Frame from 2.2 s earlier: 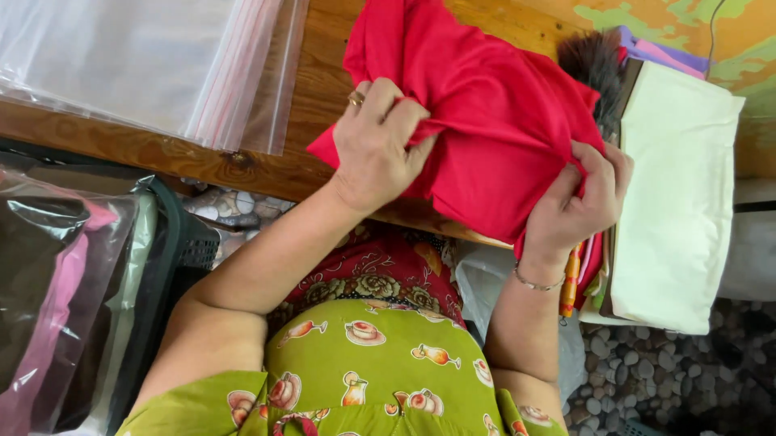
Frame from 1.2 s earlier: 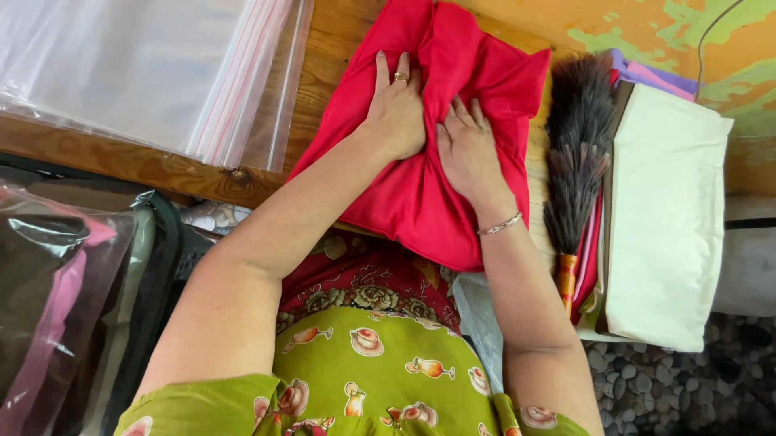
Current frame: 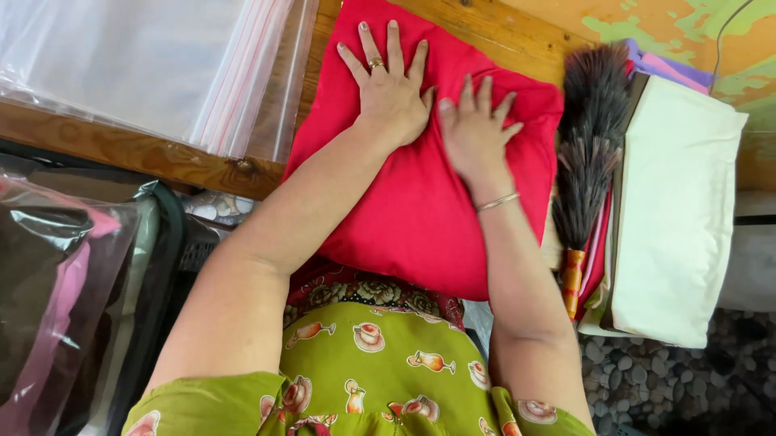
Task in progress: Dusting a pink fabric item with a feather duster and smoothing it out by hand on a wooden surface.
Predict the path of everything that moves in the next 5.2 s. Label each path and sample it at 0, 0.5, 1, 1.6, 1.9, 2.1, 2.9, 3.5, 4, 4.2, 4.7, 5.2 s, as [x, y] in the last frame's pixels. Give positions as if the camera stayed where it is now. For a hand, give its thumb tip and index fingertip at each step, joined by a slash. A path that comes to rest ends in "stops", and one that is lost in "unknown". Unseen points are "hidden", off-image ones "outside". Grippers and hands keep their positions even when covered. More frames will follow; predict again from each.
pinkish-red fabric cushion: [424, 155] [425, 155] [434, 149] [439, 146] [438, 148] [444, 146] [449, 144] [439, 150] [433, 169] [428, 170] [441, 154] [440, 127]
left hand: [435, 88]/[423, 40] [412, 109]/[386, 60] [397, 65]/[418, 72] [437, 77]/[427, 34] [438, 74]/[427, 35] [435, 77]/[429, 42] [451, 177]/[446, 137] [452, 154]/[412, 103] [425, 183]/[415, 119] [422, 179]/[409, 121] [406, 87]/[433, 94] [425, 108]/[436, 69]
right hand: [445, 96]/[469, 76] [451, 108]/[462, 78] [522, 94]/[529, 101] [388, 192]/[405, 140] [448, 148]/[479, 114] [410, 201]/[416, 159] [442, 206]/[453, 180] [454, 215]/[462, 222] [443, 198]/[468, 157] [428, 195]/[461, 156] [491, 163]/[521, 127] [445, 151]/[434, 117]

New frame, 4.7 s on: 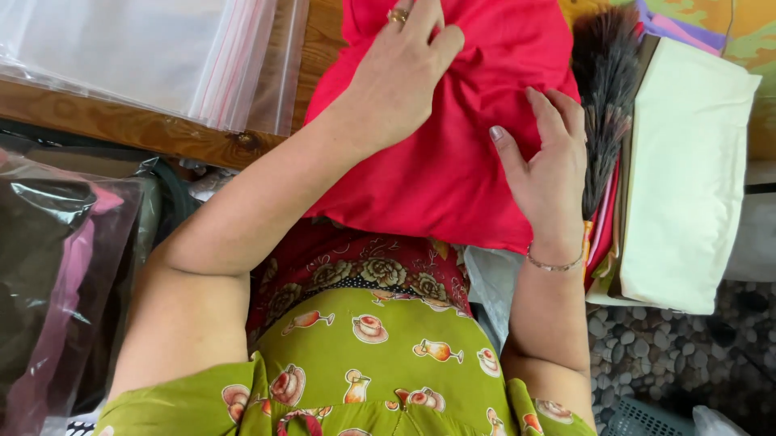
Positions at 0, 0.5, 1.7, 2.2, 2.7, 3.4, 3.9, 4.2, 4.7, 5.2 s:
pinkish-red fabric cushion: [449, 121] [445, 98] [442, 95] [446, 104] [446, 109] [438, 104] [439, 95] [439, 96] [439, 90] [441, 99]
feather duster with orange handle: [599, 151] [599, 151] [599, 151] [595, 153] [604, 125] [473, 124] [496, 107] [527, 91] [497, 81] [520, 110]
left hand: [411, 52]/[440, 58] [430, 79]/[440, 37] [436, 64]/[429, 19] [431, 65]/[432, 17] [433, 42]/outside [436, 70]/[431, 13] [432, 67]/[431, 18] [430, 67]/[430, 22] stops
right hand: [500, 129]/[530, 90] [450, 123]/[438, 88] [463, 45]/[484, 14] [571, 145]/[620, 126] [598, 164]/[618, 129] [496, 177]/[488, 134] [515, 146]/[512, 99] [548, 103]/[540, 76] [518, 95]/[503, 66] [541, 135]/[532, 105]

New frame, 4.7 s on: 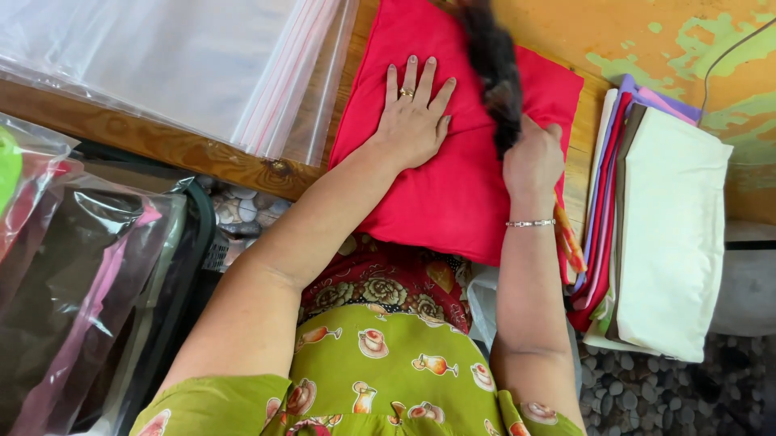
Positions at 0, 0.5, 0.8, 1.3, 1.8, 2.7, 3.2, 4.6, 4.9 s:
pinkish-red fabric cushion: [456, 136] [458, 144] [457, 149] [456, 144] [456, 145] [453, 143] [454, 145] [497, 139] [492, 135]
feather duster with orange handle: [512, 133] [531, 160] [485, 169] [491, 177] [496, 177] [563, 181] [480, 191] [531, 212] [537, 234]
left hand: [450, 118]/[453, 79] [452, 119]/[455, 80] [444, 123]/[445, 89] [445, 116]/[450, 75] [451, 123]/[449, 85] [450, 89]/[450, 67] [444, 63]/[419, 49] [486, 87]/[453, 79] [467, 88]/[446, 73]
right hand: [528, 146]/[515, 120] [547, 182]/[539, 155] [504, 203]/[502, 172] [509, 213]/[506, 181] [514, 207]/[513, 181] [567, 209]/[577, 187] [498, 214]/[490, 189] [552, 232]/[551, 211] [569, 253]/[566, 238]

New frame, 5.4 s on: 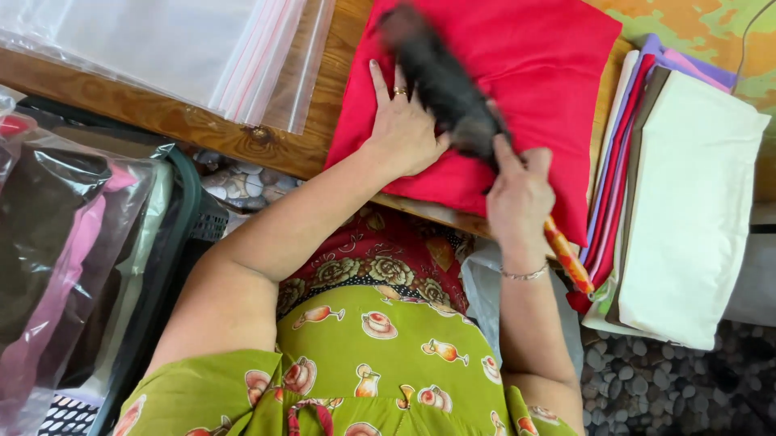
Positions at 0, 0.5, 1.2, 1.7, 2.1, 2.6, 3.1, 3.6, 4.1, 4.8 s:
pinkish-red fabric cushion: [479, 97] [472, 98] [453, 129] [452, 126] [449, 125] [450, 116] [452, 111] [459, 112] [460, 118] [445, 111]
feather duster with orange handle: [483, 139] [519, 135] [497, 136] [552, 134] [599, 163] stops
left hand: [459, 131]/[449, 80] [468, 104]/[490, 41] [469, 119]/[457, 71] [479, 111]/[468, 48] [470, 108]/[459, 49] [483, 39]/outside [471, 87]/[465, 40] [471, 84]/[464, 33] [471, 71]/[466, 18] [436, 103]/[418, 61]
right hand: [507, 167]/[500, 138] [539, 162]/[534, 129] [524, 171]/[520, 137] [559, 180]/[569, 136] [600, 184]/[608, 151] [470, 92]/[489, 50] [490, 51]/[515, 36] [500, 79]/[520, 57] [482, 94]/[506, 63] [492, 121]/[510, 106]

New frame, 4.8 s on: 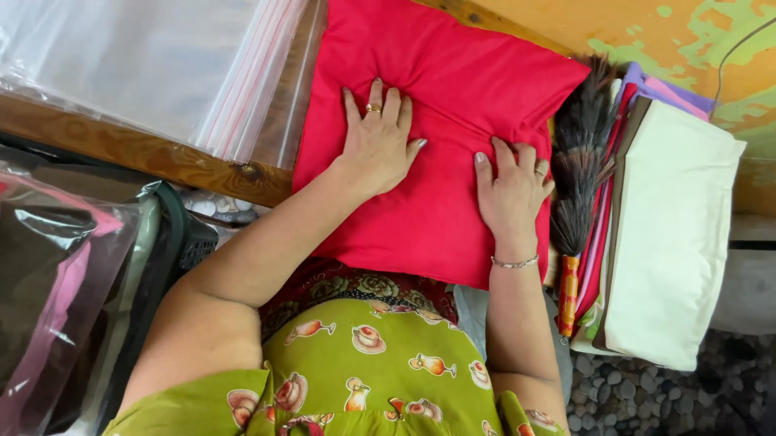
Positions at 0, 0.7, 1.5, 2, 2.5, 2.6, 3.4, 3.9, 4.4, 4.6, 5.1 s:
pinkish-red fabric cushion: [434, 145] [452, 142] [461, 143] [460, 136] [458, 139] [462, 136] [465, 134] [460, 133] stops
left hand: [425, 139]/[406, 97] [465, 96]/[460, 56] [481, 96]/[476, 49] [445, 145]/[442, 104] [423, 128]/[422, 83] [421, 149]/[423, 105] [435, 191]/[443, 142] [444, 211]/[448, 189] [419, 203]/[420, 169] [428, 219]/[428, 188] [457, 187]/[469, 148]
right hand: [480, 156]/[497, 140] [507, 95]/[507, 85] [492, 102]/[506, 73] [465, 160]/[479, 134] [498, 157]/[531, 135] [512, 183]/[547, 162] [469, 221]/[479, 182] [453, 218]/[454, 203] [488, 211]/[492, 196] [455, 226]/[461, 207] [483, 211]/[487, 176]

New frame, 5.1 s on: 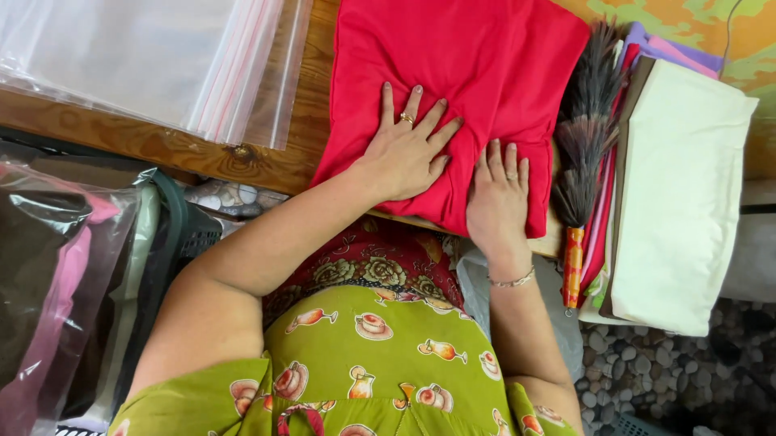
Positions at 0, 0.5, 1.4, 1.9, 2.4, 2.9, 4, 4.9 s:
pinkish-red fabric cushion: [451, 109] [449, 108] [438, 115] [432, 117] [432, 119] [452, 120] [436, 110] [465, 145]
feather duster with orange handle: [584, 165] [584, 165] [584, 165] [584, 165] [584, 165] [584, 165] [613, 136] [537, 138]
left hand: [451, 157]/[461, 118] [445, 165]/[457, 124] [465, 130]/[464, 88] [521, 108]/[474, 86] [506, 76]/[498, 71] [387, 49]/[384, 39] [460, 138]/[452, 83] [470, 199]/[461, 143]
right hand: [480, 183]/[482, 146] [502, 172]/[518, 158] [497, 174]/[500, 150] [517, 154]/[519, 144] [567, 154]/[549, 134] [544, 150]/[562, 137] [609, 175]/[622, 151] [553, 182]/[554, 153]

